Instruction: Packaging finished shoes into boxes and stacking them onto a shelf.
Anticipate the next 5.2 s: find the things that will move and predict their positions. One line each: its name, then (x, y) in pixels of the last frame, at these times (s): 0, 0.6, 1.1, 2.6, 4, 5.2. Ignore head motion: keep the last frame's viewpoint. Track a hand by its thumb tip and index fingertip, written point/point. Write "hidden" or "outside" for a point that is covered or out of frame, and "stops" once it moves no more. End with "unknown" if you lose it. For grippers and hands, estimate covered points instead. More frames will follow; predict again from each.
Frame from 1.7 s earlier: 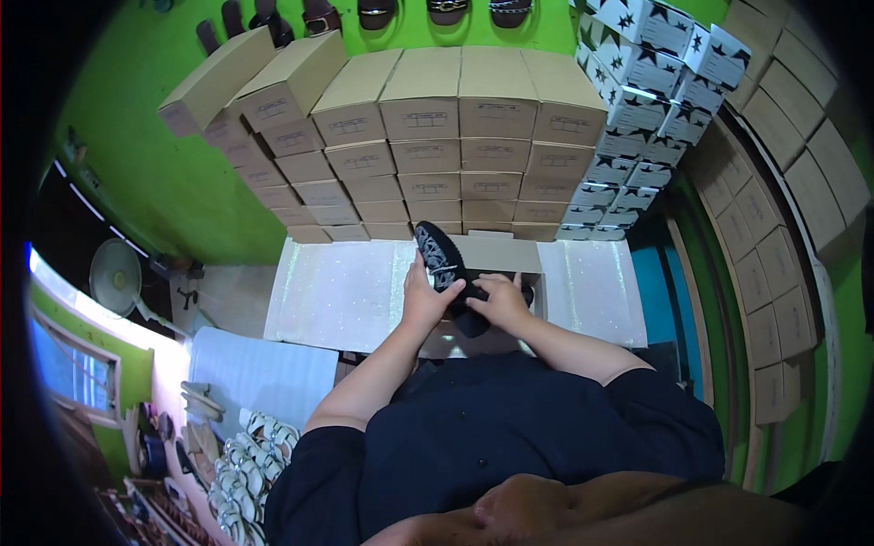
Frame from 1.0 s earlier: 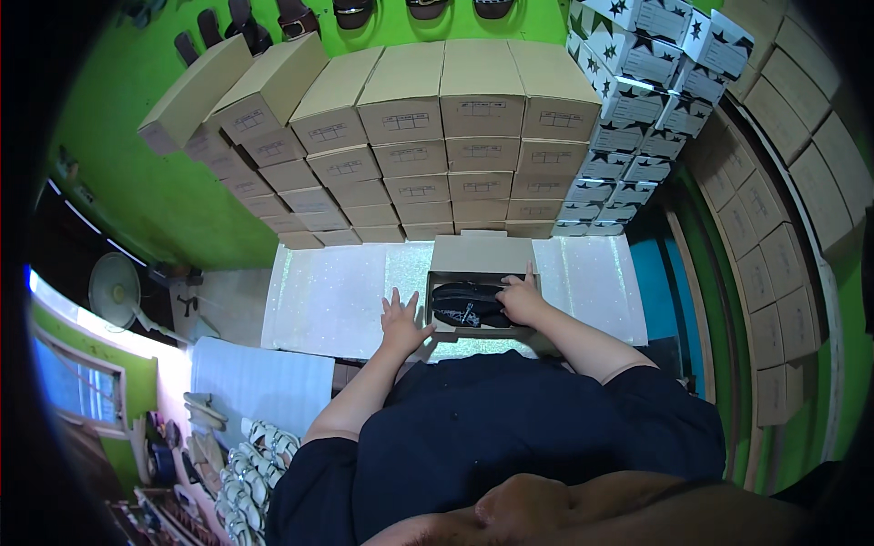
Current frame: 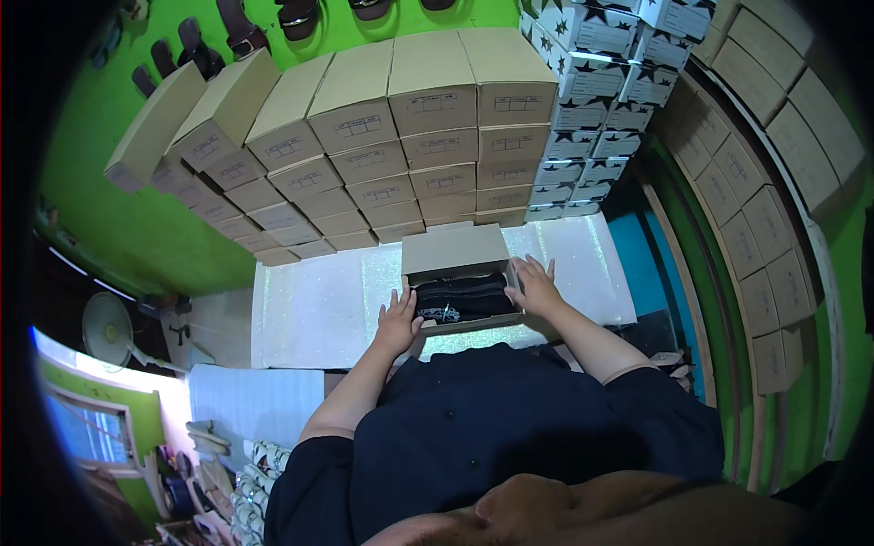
brown cardboard shoe box: (462, 289) (462, 291) (458, 289) (469, 305) (454, 317) (336, 366)
right hand: (506, 295)/(512, 262) (505, 307)/(506, 275) (510, 240)/(506, 248) (514, 265)/(500, 264) (514, 313)/(496, 284) (423, 340)/(404, 296)

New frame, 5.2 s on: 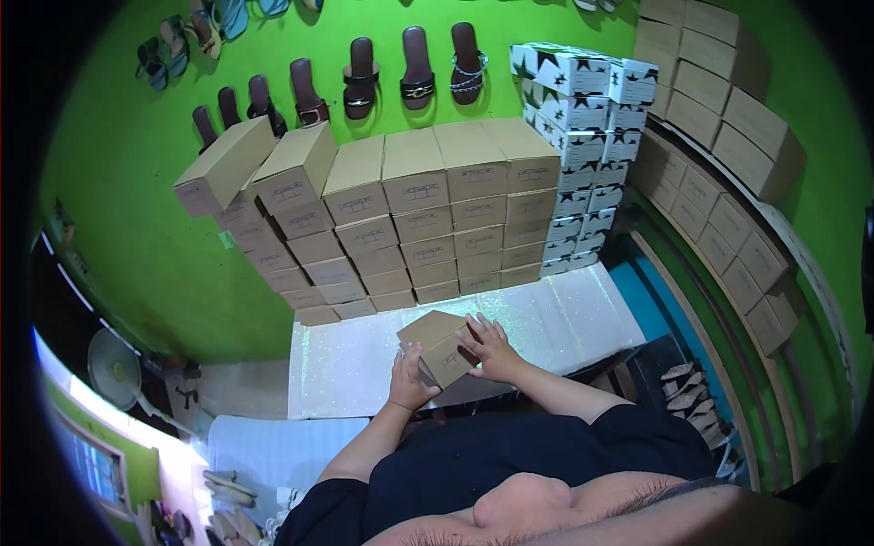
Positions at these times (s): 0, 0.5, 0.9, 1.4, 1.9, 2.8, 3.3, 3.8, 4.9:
brown cardboard shoe box: (441, 347) (541, 380) (710, 401) (818, 372) (804, 314) (789, 304) (790, 305) (791, 303) (785, 297)
left hand: (439, 386)/(420, 347) (509, 408)/(514, 363) (636, 425)/(669, 382) (687, 413)/(721, 385) (667, 410)/(701, 375) (639, 421)/(663, 381) (647, 431)/(672, 394) (633, 433)/(657, 395) (438, 382)/(432, 340)
right hand: (470, 375)/(455, 333) (563, 394)/(566, 347) (688, 429)/(718, 394) (771, 405)/(807, 387) (769, 336)/(793, 308) (752, 329)/(788, 317) (765, 321)/(788, 314) (768, 321)/(788, 315) (523, 353)/(530, 322)

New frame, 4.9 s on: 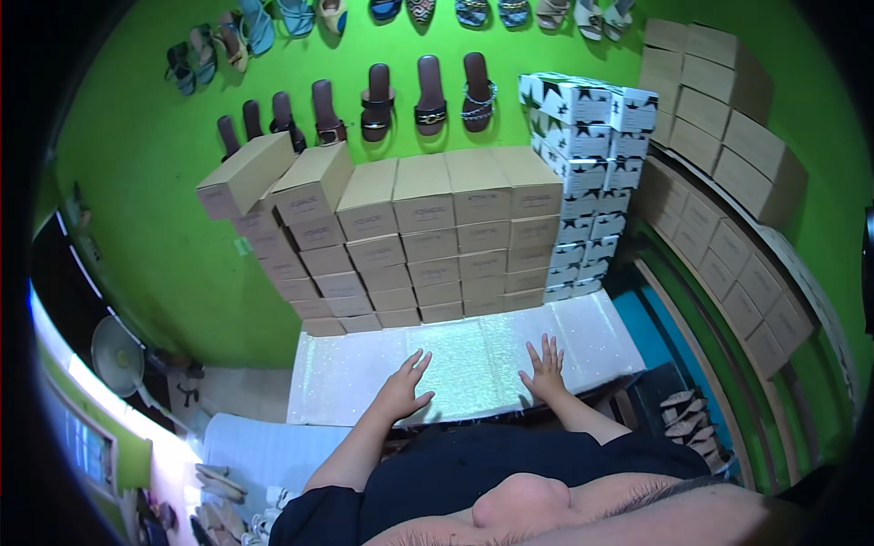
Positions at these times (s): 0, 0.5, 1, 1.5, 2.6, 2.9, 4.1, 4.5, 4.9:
brown cardboard shoe box: (246, 173) (246, 173) (246, 173) (244, 175) (246, 300) (368, 367) (463, 348) (483, 346) (481, 366)
left hand: (433, 396)/(430, 354) (412, 362)/(399, 321) (364, 298)/(344, 262) (238, 207)/(188, 201) (251, 353)/(198, 354) (375, 403)/(326, 389) (433, 396)/(422, 381) (425, 384)/(417, 372) (445, 394)/(442, 371)

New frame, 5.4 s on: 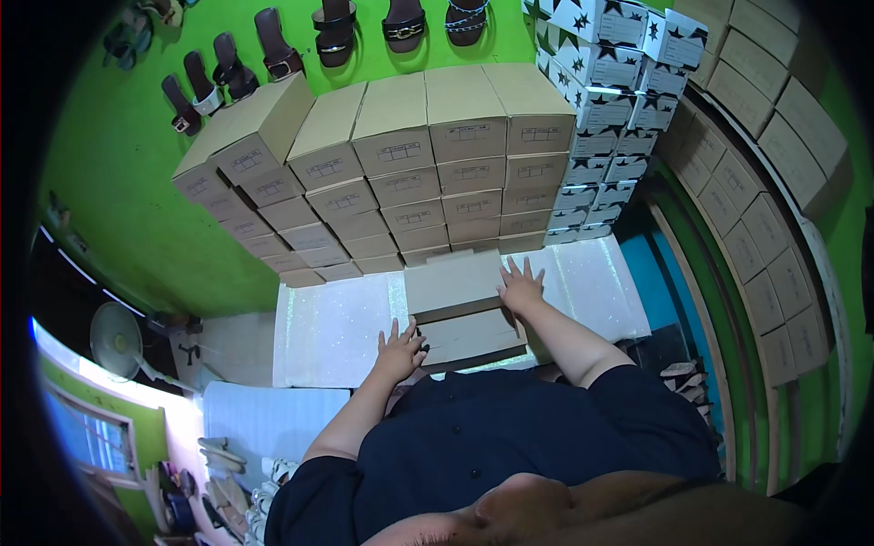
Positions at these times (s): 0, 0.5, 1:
left hand: (424, 357)/(424, 340) (423, 358)/(407, 335) (421, 357)/(402, 327)
right hand: (500, 289)/(502, 265) (511, 329)/(516, 298) (515, 317)/(517, 310)

